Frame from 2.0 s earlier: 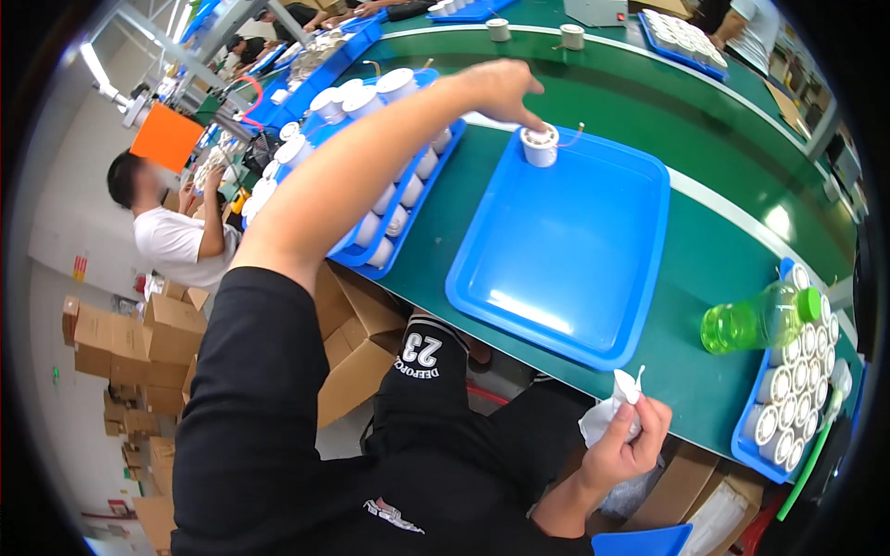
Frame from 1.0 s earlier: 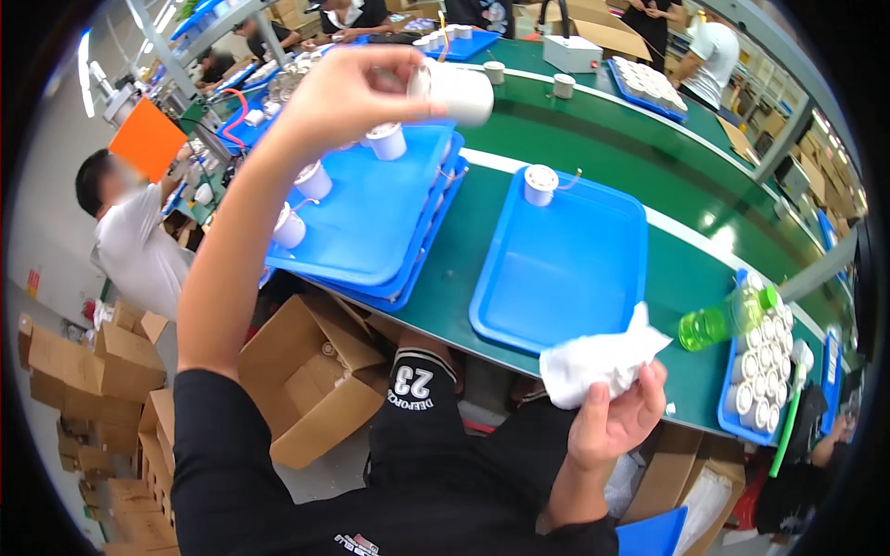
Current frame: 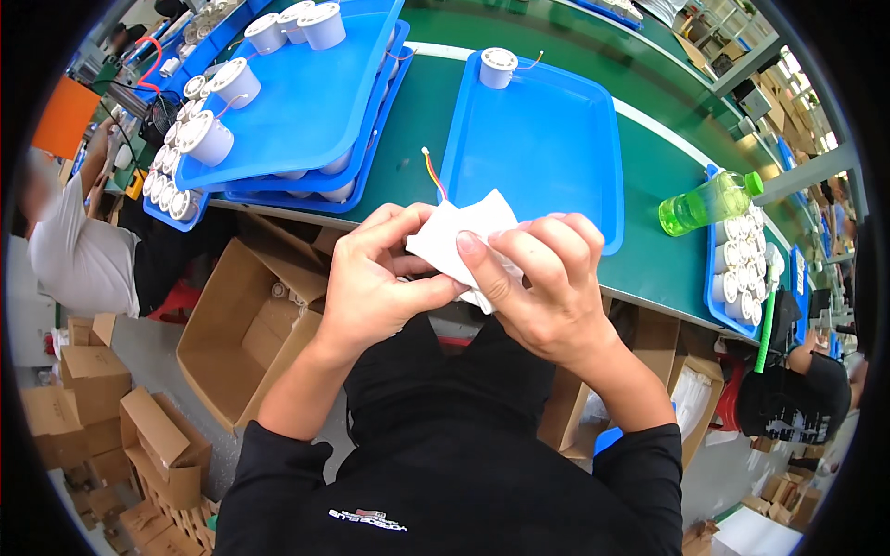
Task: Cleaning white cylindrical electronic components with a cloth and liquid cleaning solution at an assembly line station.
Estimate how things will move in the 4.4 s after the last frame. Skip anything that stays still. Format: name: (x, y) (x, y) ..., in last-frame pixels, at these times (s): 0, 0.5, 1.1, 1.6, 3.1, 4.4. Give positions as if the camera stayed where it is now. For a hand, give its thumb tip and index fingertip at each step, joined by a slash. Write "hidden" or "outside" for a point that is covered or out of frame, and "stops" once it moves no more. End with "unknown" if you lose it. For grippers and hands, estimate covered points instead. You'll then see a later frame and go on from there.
white cylindrical component with wire: (452, 261) (452, 270) (467, 253) (455, 238) (468, 253) (468, 285)
white cleaning cloth: (466, 239) (477, 254) (538, 283) (491, 271) (475, 301) (504, 278)
left hand: (465, 279)/(451, 216) (461, 287)/(445, 242) (461, 288)/(443, 236) (437, 262)/(447, 234) (435, 268)/(457, 253) (406, 277)/(468, 258)
right hand: (492, 281)/(471, 242) (494, 284)/(476, 255) (533, 297)/(561, 273) (472, 294)/(488, 254) (470, 322)/(460, 281) (488, 303)/(502, 278)

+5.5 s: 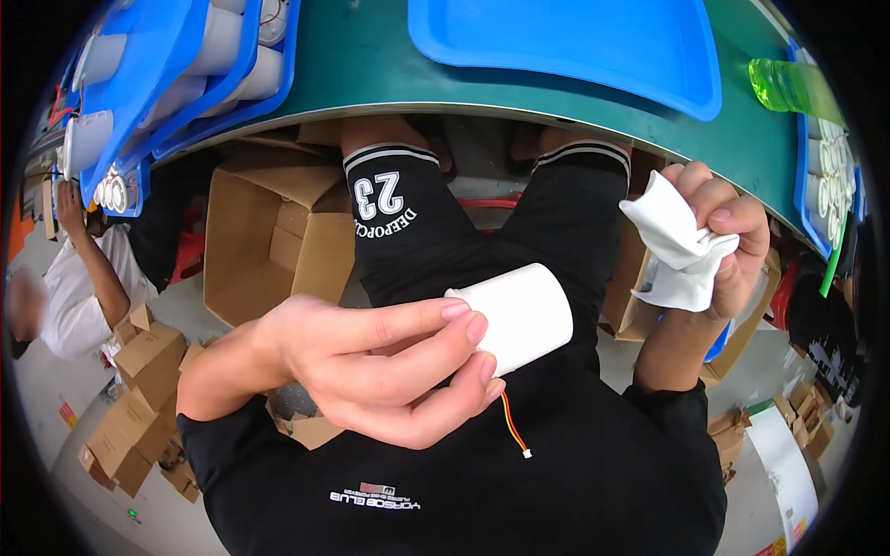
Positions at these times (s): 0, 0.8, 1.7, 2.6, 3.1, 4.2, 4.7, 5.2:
white cylindrical component with wire: (512, 320) (491, 302) (497, 301) (519, 273) (522, 287) (507, 279) stops
white cleaning cloth: (677, 247) (609, 213) (561, 250) (600, 237) (587, 248) (569, 260) (568, 261) (587, 233)
left hand: (472, 367)/(472, 368) (455, 346)/(452, 346) (472, 357)/(464, 353) (495, 326)/(499, 323) (489, 328)/(503, 333) (463, 308)/(487, 321) (468, 311)/(489, 322) (478, 337)/(471, 335)
right hand: (722, 287)/(713, 221) (596, 254)/(621, 226) (571, 302)/(607, 264) (615, 297)/(601, 253) (621, 320)/(625, 277) (554, 290)/(563, 255) (546, 280)/(558, 252) (605, 241)/(617, 209)

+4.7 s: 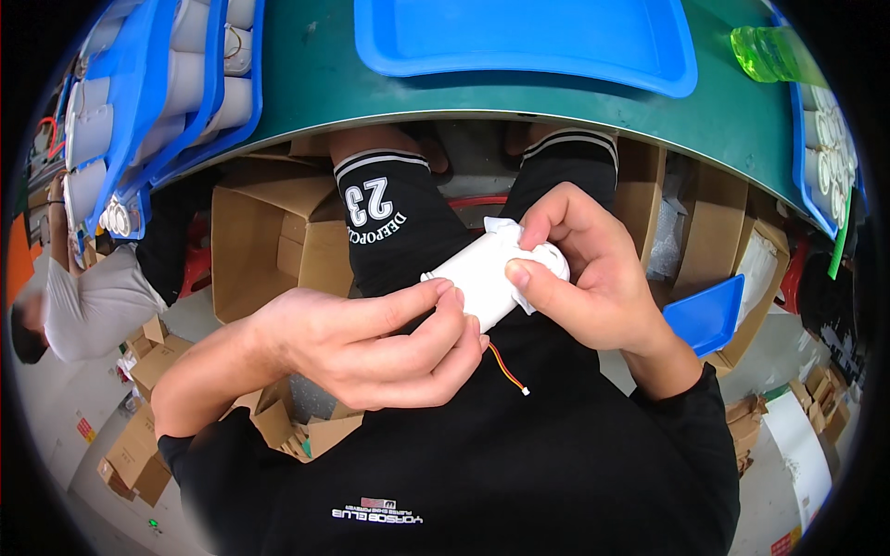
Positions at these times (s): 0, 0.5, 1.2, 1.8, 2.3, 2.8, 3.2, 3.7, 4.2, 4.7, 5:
white cylindrical component with wire: (477, 282) (470, 284) (482, 261) (542, 213) outside outside outside outside outside outside hidden
white cleaning cloth: (534, 259) (548, 229) (541, 174) (636, 162) (752, 193) (833, 186) hidden (842, 251) (844, 184) (847, 212) (836, 218)
green plastic bottle: (777, 56) (777, 56) (777, 56) (777, 56) (777, 56) hidden hidden (817, 127) (805, 111) (807, 106) hidden
left hand: (438, 313)/(456, 323) (447, 338)/(433, 337) (443, 298)/(455, 306) (483, 268)/(504, 274) (430, 3)/outside unknown
right hand: (512, 279)/(523, 249) (568, 236)/(580, 201) (563, 230)/(556, 202) (650, 210)/(648, 185) (760, 216)/(767, 179) (835, 209)/(841, 196) unknown

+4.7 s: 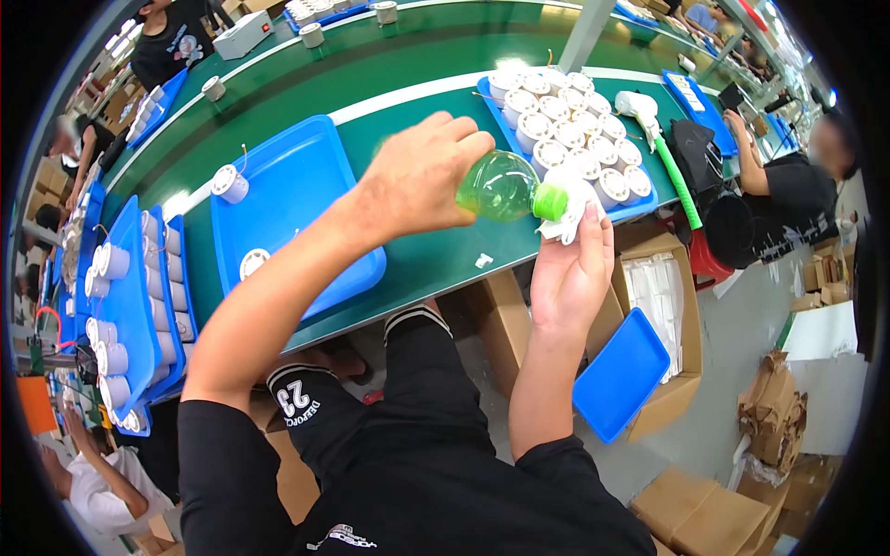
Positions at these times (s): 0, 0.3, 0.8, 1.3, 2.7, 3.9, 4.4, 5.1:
white cylindrical component with wire: (257, 265) hidden hidden hidden (262, 270) (262, 406) (268, 409) (279, 418)
white cleaning cloth: (570, 206) (565, 223) (549, 234) (550, 222) (463, 267) (268, 385) stops
green plastic bottle: (476, 181) (471, 139) (470, 138) (463, 179) (457, 160) stops
left hand: (469, 198)/(485, 155) (480, 156)/(512, 141) (485, 159)/(515, 151) (461, 194)/(484, 161) (271, 278)/(253, 250) (270, 413)/(249, 394) (276, 419)/(253, 404) (287, 427)/(270, 412)
right hand: (593, 207)/(590, 193) (581, 236)/(574, 213) (550, 252)/(555, 223) (563, 242)/(559, 220) (488, 282)/(479, 251) (295, 401)/(275, 393) (305, 408)/(273, 398) (296, 421)/(273, 409)

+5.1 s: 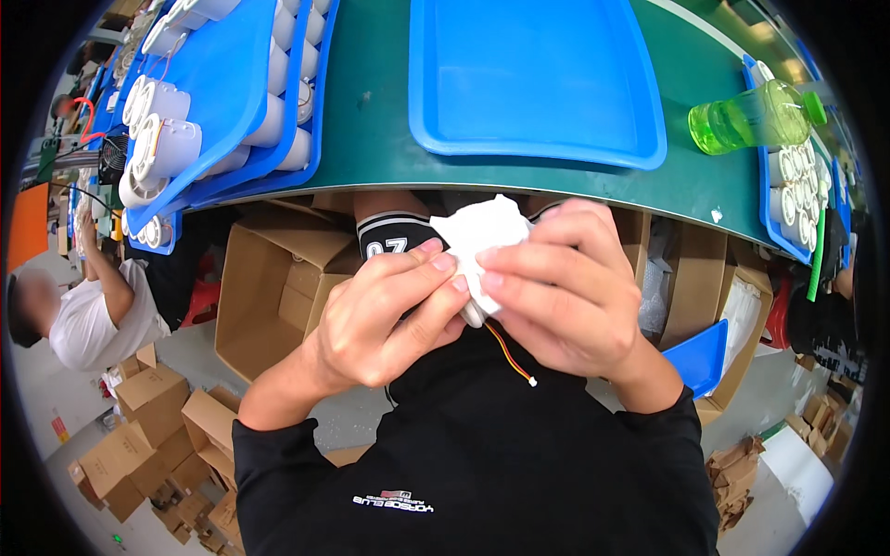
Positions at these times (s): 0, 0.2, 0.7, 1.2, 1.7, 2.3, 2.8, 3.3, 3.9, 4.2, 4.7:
white cylindrical component with wire: (470, 289) (481, 298) (509, 338) (475, 265) (475, 305) (486, 280) (498, 271) (503, 283) (487, 287) (487, 287) (520, 220)
white cleaning cloth: (485, 240) (473, 246) (504, 280) (561, 323) (514, 266) (535, 269) (549, 246) (564, 242) (602, 249) (551, 286) (543, 191)
left hand: (448, 300)/(458, 275) (455, 306)/(465, 288) (469, 339)/(473, 337) (449, 297)/(446, 279) (455, 316)/(470, 317) (453, 303)/(475, 306) (469, 300)/(491, 297) (468, 310)/(487, 309) (452, 314)/(468, 314) (460, 311)/(474, 310) (504, 229)/(508, 215)
right hand: (496, 302)/(497, 278) (499, 287)/(490, 258) (522, 261)/(497, 263) (593, 275)/(564, 280) (531, 325)/(522, 292) (517, 306)/(534, 265) (522, 267)/(538, 243) (550, 246)/(558, 221) (584, 280)/(623, 239) (522, 318)/(570, 277) (541, 233)/(554, 201)

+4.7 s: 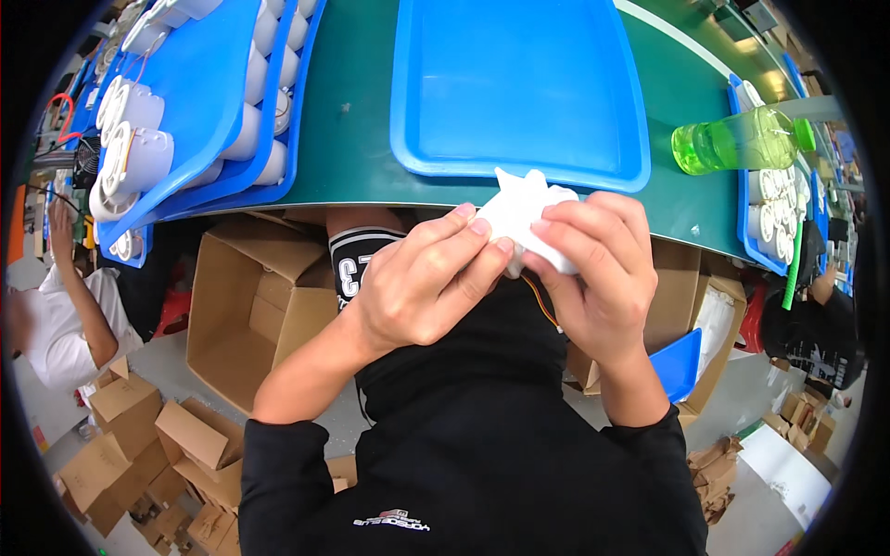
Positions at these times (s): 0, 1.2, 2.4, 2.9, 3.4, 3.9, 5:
white cylindrical component with wire: (503, 243) (497, 234) (481, 277) (467, 280) (462, 296) (450, 288) (451, 318)
white cleaning cloth: (528, 215) (562, 172) (558, 214) (508, 238) (559, 288) (541, 291) (550, 319)
left hand: (486, 252)/(492, 239) (459, 265)/(475, 253) (445, 298)/(462, 298) (444, 307)/(462, 310) (433, 323)/(444, 328) (424, 315)/(437, 315) (420, 342)/(428, 346)
right hand: (524, 258)/(541, 228) (561, 181)/(574, 168) (544, 253)/(570, 220) (505, 297)/(521, 259) (526, 277)/(519, 261) (505, 290)/(509, 275) (506, 321)/(507, 318)

